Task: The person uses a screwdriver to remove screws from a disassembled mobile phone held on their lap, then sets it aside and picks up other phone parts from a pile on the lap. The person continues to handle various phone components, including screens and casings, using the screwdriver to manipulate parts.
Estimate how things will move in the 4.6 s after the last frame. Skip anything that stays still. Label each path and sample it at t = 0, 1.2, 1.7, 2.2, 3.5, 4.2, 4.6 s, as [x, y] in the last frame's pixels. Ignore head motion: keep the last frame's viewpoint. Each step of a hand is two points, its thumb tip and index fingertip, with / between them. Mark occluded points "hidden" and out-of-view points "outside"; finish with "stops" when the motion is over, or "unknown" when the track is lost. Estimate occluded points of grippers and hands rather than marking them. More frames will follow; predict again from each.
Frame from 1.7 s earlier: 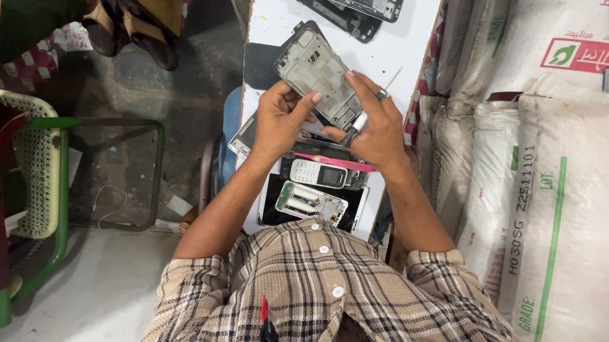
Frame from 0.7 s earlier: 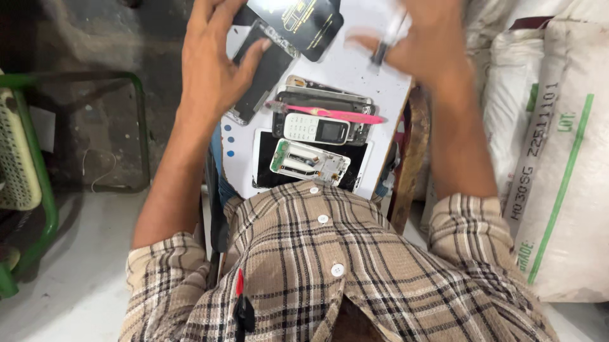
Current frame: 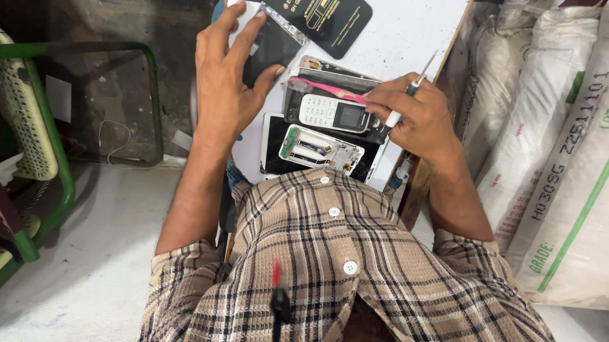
pink toothbrush: [331, 90] hidden hidden hidden outside stops
white keypad phone: [334, 114] [342, 75] [384, 46] hidden outside stops
black hollow phone frame: [333, 111] [334, 64] [384, 46] hidden outside stops
dark grey phone back cover: [335, 82] [335, 39] [341, 53] [345, 37] [387, 16] stops
black and silver phone display panel: [269, 48] hidden hidden hidden [214, 82] stops
right hand: [366, 109]/[370, 98] [353, 94]/[376, 58] [381, 68]/[427, 36] [371, 50]/[395, 27] [376, 100]/[375, 100] [378, 94]/[374, 92] [368, 94]/[371, 87]

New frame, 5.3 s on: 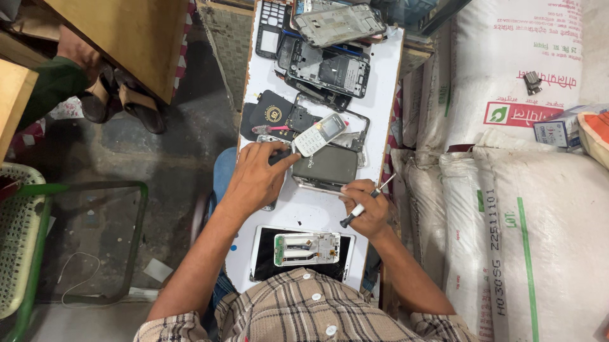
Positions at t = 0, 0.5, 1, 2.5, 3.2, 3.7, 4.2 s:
gold smartphone: [322, 185] [333, 185] [333, 175] [321, 172] [332, 169] [325, 176] [312, 174]
left hand: [283, 172]/[297, 156] [284, 167]/[298, 159] [289, 162]/[299, 151] [299, 167]/[306, 151] [294, 180]/[297, 160] [290, 178]/[295, 172] [277, 159]/[287, 160]
right hand: [340, 195]/[345, 191] [349, 193]/[352, 186] [355, 177]/[355, 171] [349, 174]/[345, 169] [357, 173]/[356, 167] [352, 177]/[348, 170] [331, 187]/[331, 167]

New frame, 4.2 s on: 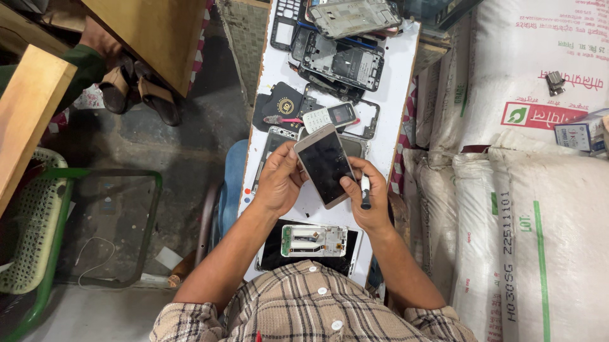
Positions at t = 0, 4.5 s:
gold smartphone: [326, 166] [277, 171]
left hand: [292, 150]/[303, 152] [266, 159]/[293, 151]
right hand: [345, 179]/[346, 161] [338, 115]/[347, 102]

